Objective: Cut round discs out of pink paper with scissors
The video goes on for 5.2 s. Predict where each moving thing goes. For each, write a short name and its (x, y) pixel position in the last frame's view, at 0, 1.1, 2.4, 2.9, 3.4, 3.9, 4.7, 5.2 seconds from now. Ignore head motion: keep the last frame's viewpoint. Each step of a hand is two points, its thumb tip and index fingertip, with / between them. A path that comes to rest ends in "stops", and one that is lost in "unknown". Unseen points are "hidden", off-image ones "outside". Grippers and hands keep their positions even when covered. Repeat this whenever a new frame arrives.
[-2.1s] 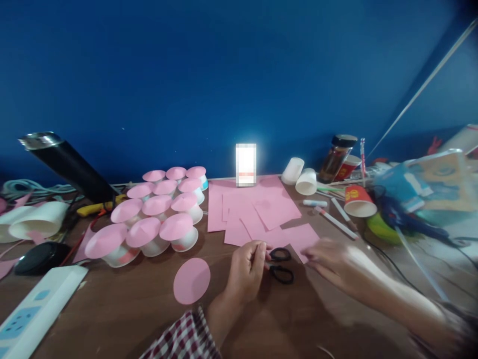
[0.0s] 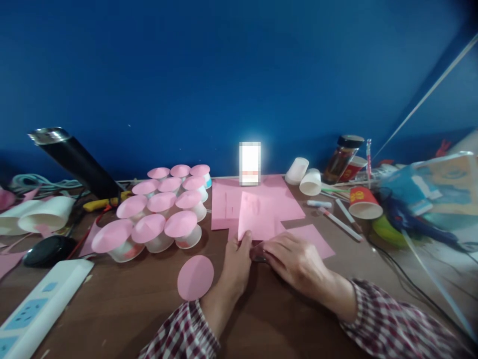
black-handled scissors: (259, 255) (299, 218) (284, 237) (277, 247) stops
pink paper square: (252, 216) (247, 218) (241, 219) (244, 220) (245, 222) stops
left hand: (254, 229)/(257, 236) (251, 228)/(248, 229) (246, 226)/(243, 219) (249, 229)/(246, 225) (251, 229)/(249, 222) (252, 229)/(253, 228) stops
right hand: (269, 254)/(265, 255) (294, 231)/(289, 214) (278, 247)/(275, 236) (274, 258)/(265, 248) (275, 256)/(266, 246) stops

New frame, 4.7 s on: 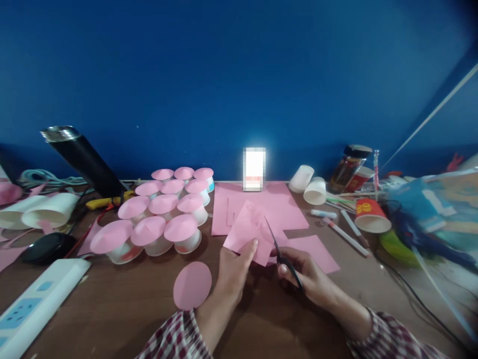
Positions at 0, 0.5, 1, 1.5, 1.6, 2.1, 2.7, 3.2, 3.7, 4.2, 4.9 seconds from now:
left hand: (257, 238)/(256, 233) (258, 238)/(255, 233) (258, 240)/(255, 232) (259, 241)/(257, 235) (258, 241)/(257, 236) (259, 240)/(258, 239) (262, 241)/(259, 236) (259, 240)/(259, 240) (258, 240)/(259, 242) stops
right hand: (277, 264)/(269, 256) (276, 265)/(269, 255) (276, 265)/(271, 257) (276, 266)/(273, 260) (275, 266)/(273, 260) (274, 263)/(271, 255) (277, 265)/(281, 266) (278, 265)/(278, 264) stops

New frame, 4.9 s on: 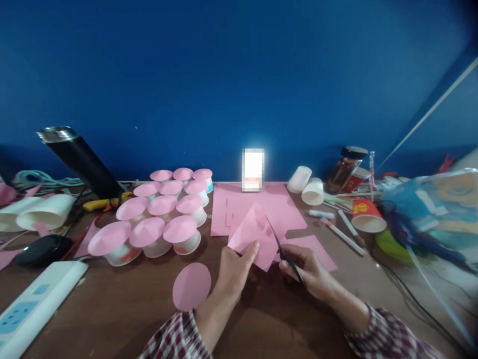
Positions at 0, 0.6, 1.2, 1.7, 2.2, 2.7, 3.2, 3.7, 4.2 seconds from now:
right hand: (278, 264)/(278, 263) (278, 263)/(277, 263) (277, 264)/(278, 263) (277, 264)/(277, 263) (277, 264)/(272, 255) (279, 264)/(278, 263) (279, 264)/(274, 260) stops

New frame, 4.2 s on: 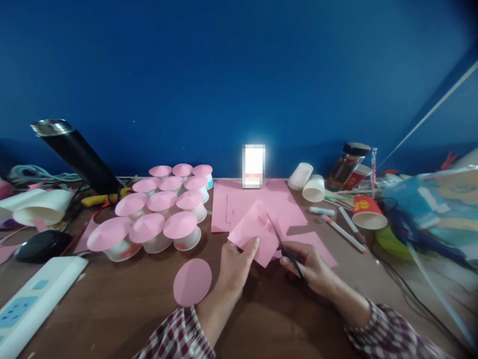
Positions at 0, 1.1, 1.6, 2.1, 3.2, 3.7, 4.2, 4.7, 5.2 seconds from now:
right hand: (278, 261)/(276, 256) (281, 259)/(280, 259) (281, 261)/(279, 263) (279, 261)/(277, 261) (278, 260)/(279, 260) (279, 260)/(281, 262) (279, 259)/(281, 261) (278, 257)/(283, 263) (283, 255)/(278, 255)

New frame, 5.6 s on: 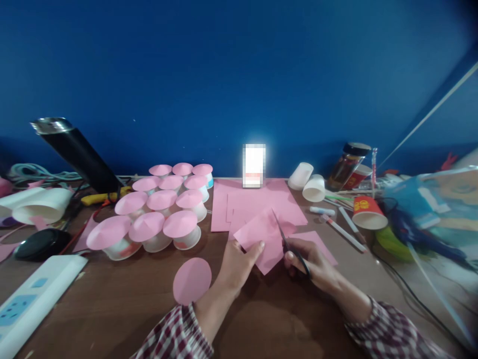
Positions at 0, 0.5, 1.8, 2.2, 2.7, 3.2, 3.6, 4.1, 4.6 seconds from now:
pink paper square: (261, 239) (260, 237) (254, 228) (252, 227) (249, 225) (253, 228) stops
left hand: (265, 241)/(266, 242) (262, 239)/(262, 240) (253, 234)/(254, 234) (252, 234)/(253, 232) (251, 233)/(252, 231) (254, 236)/(256, 234) stops
right hand: (284, 252)/(285, 260) (284, 249)/(279, 247) (284, 254)/(277, 249) (282, 255)/(274, 251) (278, 260)/(272, 256) (278, 257)/(273, 252) stops

